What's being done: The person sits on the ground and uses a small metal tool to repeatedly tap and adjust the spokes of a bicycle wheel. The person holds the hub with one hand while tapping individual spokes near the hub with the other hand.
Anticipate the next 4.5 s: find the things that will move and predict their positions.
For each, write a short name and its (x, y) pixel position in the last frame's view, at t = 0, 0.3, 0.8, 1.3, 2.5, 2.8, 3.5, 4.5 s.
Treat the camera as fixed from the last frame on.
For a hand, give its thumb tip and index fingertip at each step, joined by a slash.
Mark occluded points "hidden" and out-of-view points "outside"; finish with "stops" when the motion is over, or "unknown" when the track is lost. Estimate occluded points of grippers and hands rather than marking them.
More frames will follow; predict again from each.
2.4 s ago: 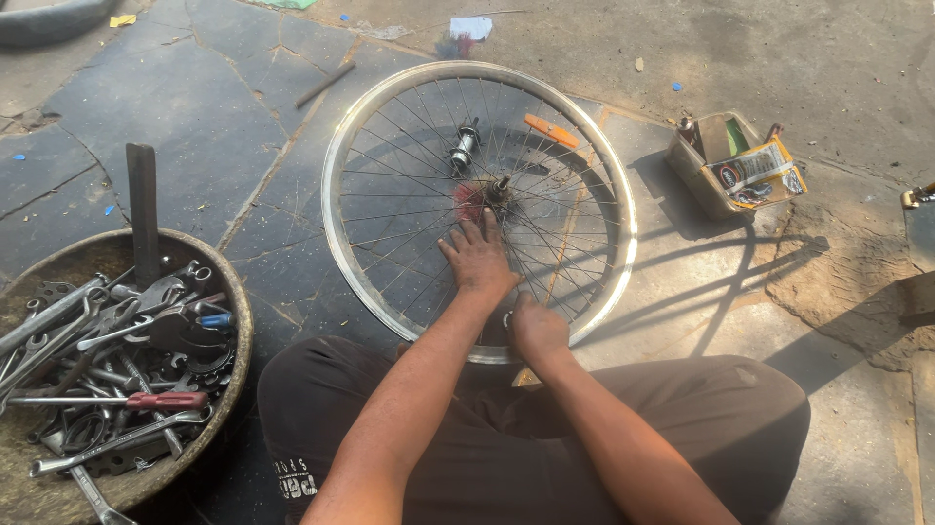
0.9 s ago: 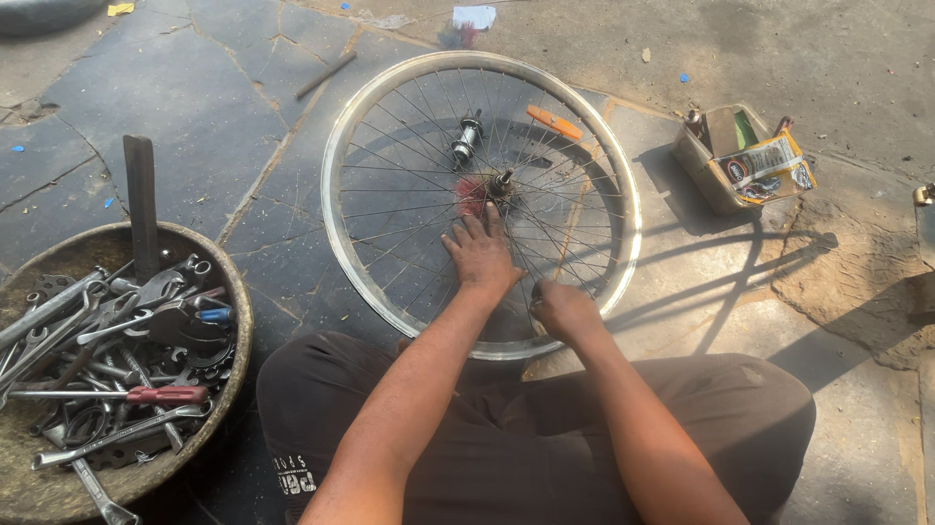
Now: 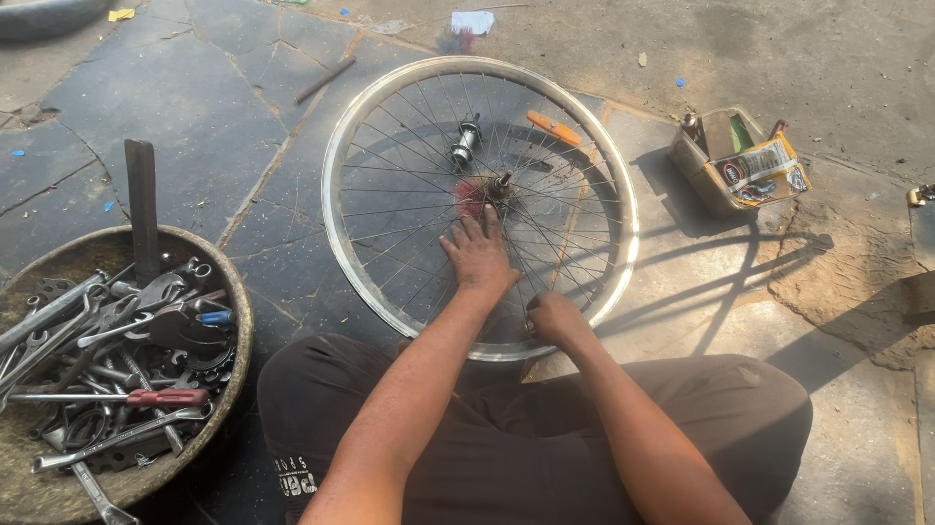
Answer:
silver spoked bicycle wheel: (481, 206) (480, 207) (445, 211) (472, 199) (457, 197) (460, 194) (457, 201) (454, 208)
small metal spoke wrench: (530, 322) hidden hidden hidden hidden (511, 322) (507, 324) hidden
left hand: (522, 275)/(484, 205) (521, 277)/(484, 205) (509, 289)/(470, 214) (493, 282)/(453, 210) (509, 276)/(470, 202) (504, 268)/(467, 196) (502, 269)/(464, 198) (494, 277)/(460, 206)
right hand: (533, 319)/(531, 313) (521, 325)/(531, 324) (502, 342)/(516, 344) (485, 340)/(498, 330) (506, 320)/(510, 306) (505, 310)/(507, 303) (500, 324)/(510, 320) (471, 328)/(486, 305)

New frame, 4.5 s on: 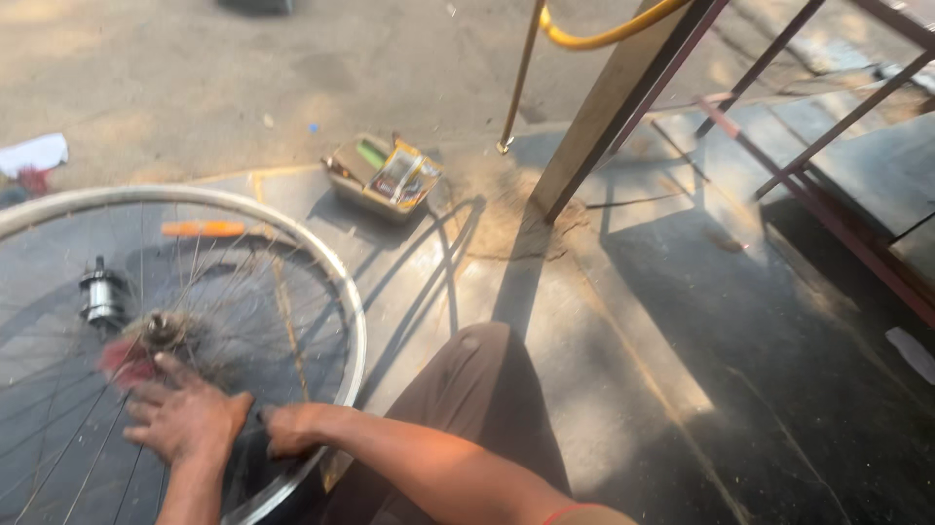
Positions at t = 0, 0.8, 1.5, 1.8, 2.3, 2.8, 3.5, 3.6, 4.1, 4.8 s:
silver spoked bicycle wheel: (146, 357) (156, 340) (155, 339) (156, 338) (155, 333) (153, 335) (128, 352) (129, 355) (141, 355) (154, 369)
left hand: (252, 390)/(154, 351) (257, 393)/(163, 356) (257, 392)/(161, 359) (258, 392)/(163, 357) (251, 389)/(165, 349) (250, 389)/(170, 349) (247, 392)/(169, 351) (245, 392)/(171, 352) (230, 378)/(170, 344) (227, 374)/(174, 341)
right hand: (258, 462)/(262, 424) (272, 474)/(272, 453) (281, 469)/(285, 432) (281, 446)/(282, 423) (279, 444)/(280, 435) (285, 449)/(284, 430) (270, 448)/(286, 424) (272, 458)/(288, 430) (267, 457)/(291, 433) (285, 449)/(286, 421)

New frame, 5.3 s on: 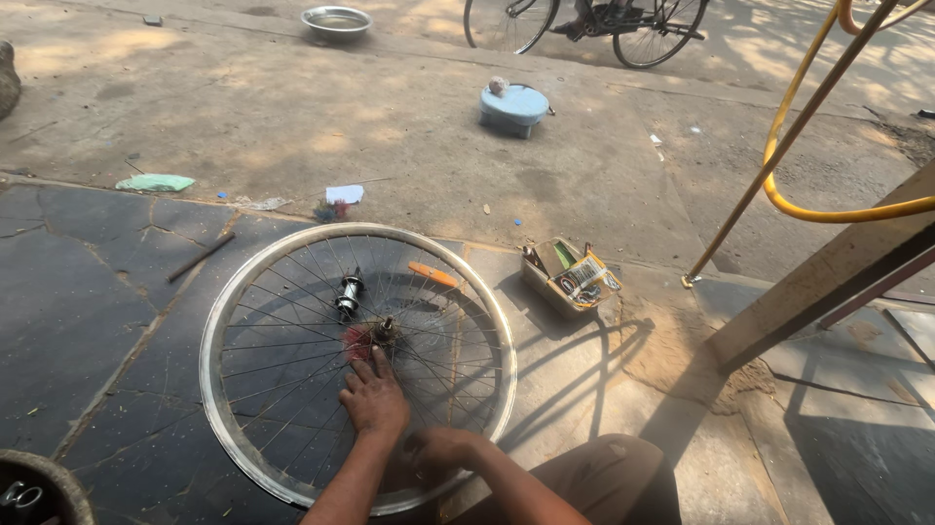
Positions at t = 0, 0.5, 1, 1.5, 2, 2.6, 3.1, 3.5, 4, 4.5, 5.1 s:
right hand: (414, 466)/(407, 451) (412, 464)/(413, 457) (411, 450)/(414, 436) (410, 454)/(413, 445) (417, 471)/(408, 453) (405, 439)/(410, 436) (394, 463)/(407, 442) (403, 457)/(413, 440) (398, 449)/(408, 441) (401, 453)/(412, 435) (399, 458)/(408, 445)

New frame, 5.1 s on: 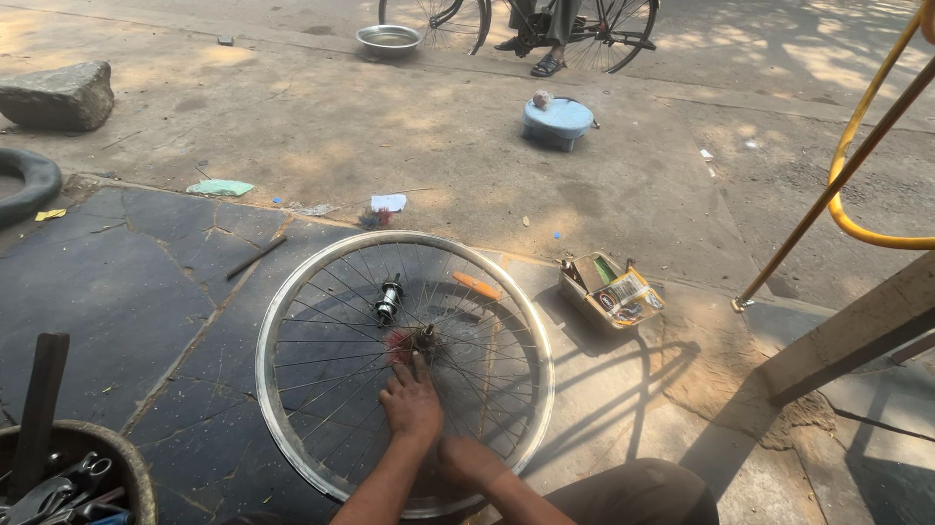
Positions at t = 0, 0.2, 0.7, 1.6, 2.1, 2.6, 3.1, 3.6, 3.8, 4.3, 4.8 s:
small metal spoke wrench: hidden hidden hidden hidden hidden hidden (465, 434) (474, 473) (465, 456) stops
left hand: (425, 396)/(411, 354) (426, 397)/(412, 354) (428, 399)/(411, 354) (427, 392)/(412, 347) (429, 400)/(412, 353) (423, 390)/(413, 350) (427, 400)/(415, 353) (429, 408)/(405, 361) (440, 410)/(400, 360) (443, 405)/(403, 353) (449, 410)/(412, 359)
right hand: (430, 470)/(440, 458) (441, 478)/(439, 459) (435, 466)/(442, 449) (441, 474)/(439, 464) (433, 473)/(437, 454) (440, 478)/(436, 477) (471, 426)/(464, 423) (459, 451)/(456, 441) (460, 442)/(459, 441) (467, 451)/(460, 450) (460, 462)/(469, 463)

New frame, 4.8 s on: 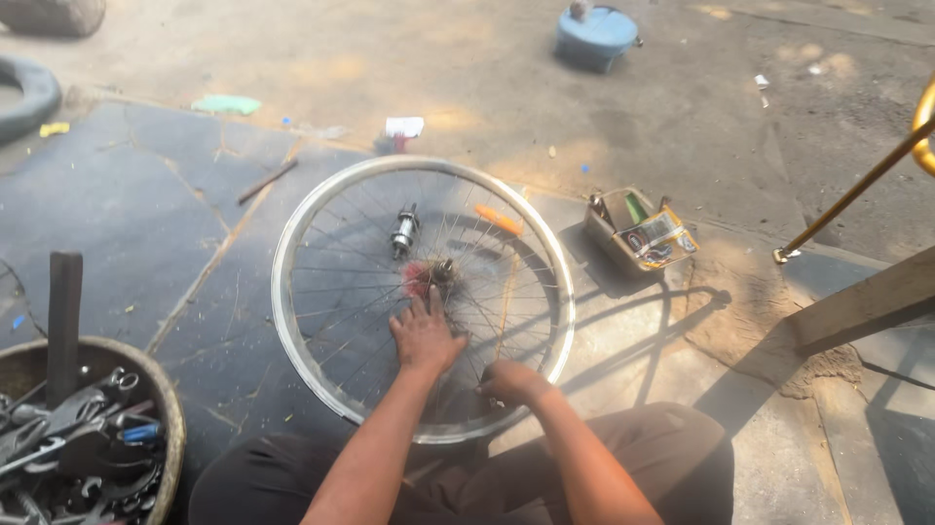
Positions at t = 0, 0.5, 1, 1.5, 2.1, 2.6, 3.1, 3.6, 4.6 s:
right hand: (476, 391)/(484, 392) (482, 408)/(491, 400) (478, 411)/(488, 394) (475, 408)/(493, 397) (469, 396)/(484, 381) (490, 404)/(479, 393) (480, 384)/(482, 375) (479, 384)/(480, 380) (469, 408)/(485, 388)

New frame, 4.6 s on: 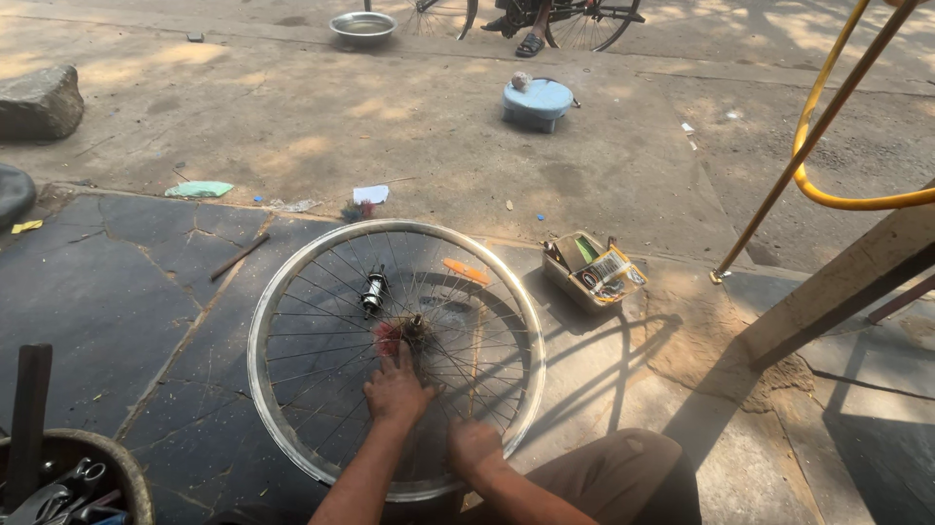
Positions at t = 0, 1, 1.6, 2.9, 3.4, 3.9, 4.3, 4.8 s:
left hand: (442, 391)/(399, 342) (437, 383)/(397, 340) (464, 363)/(444, 330) (442, 386)/(421, 343) stops
right hand: (447, 459)/(460, 435) (439, 428)/(459, 410) (452, 365)/(467, 333) (418, 413)/(412, 414) (413, 432)/(409, 431) (440, 454)/(440, 424) (437, 444)/(447, 425) (446, 464)/(449, 451)

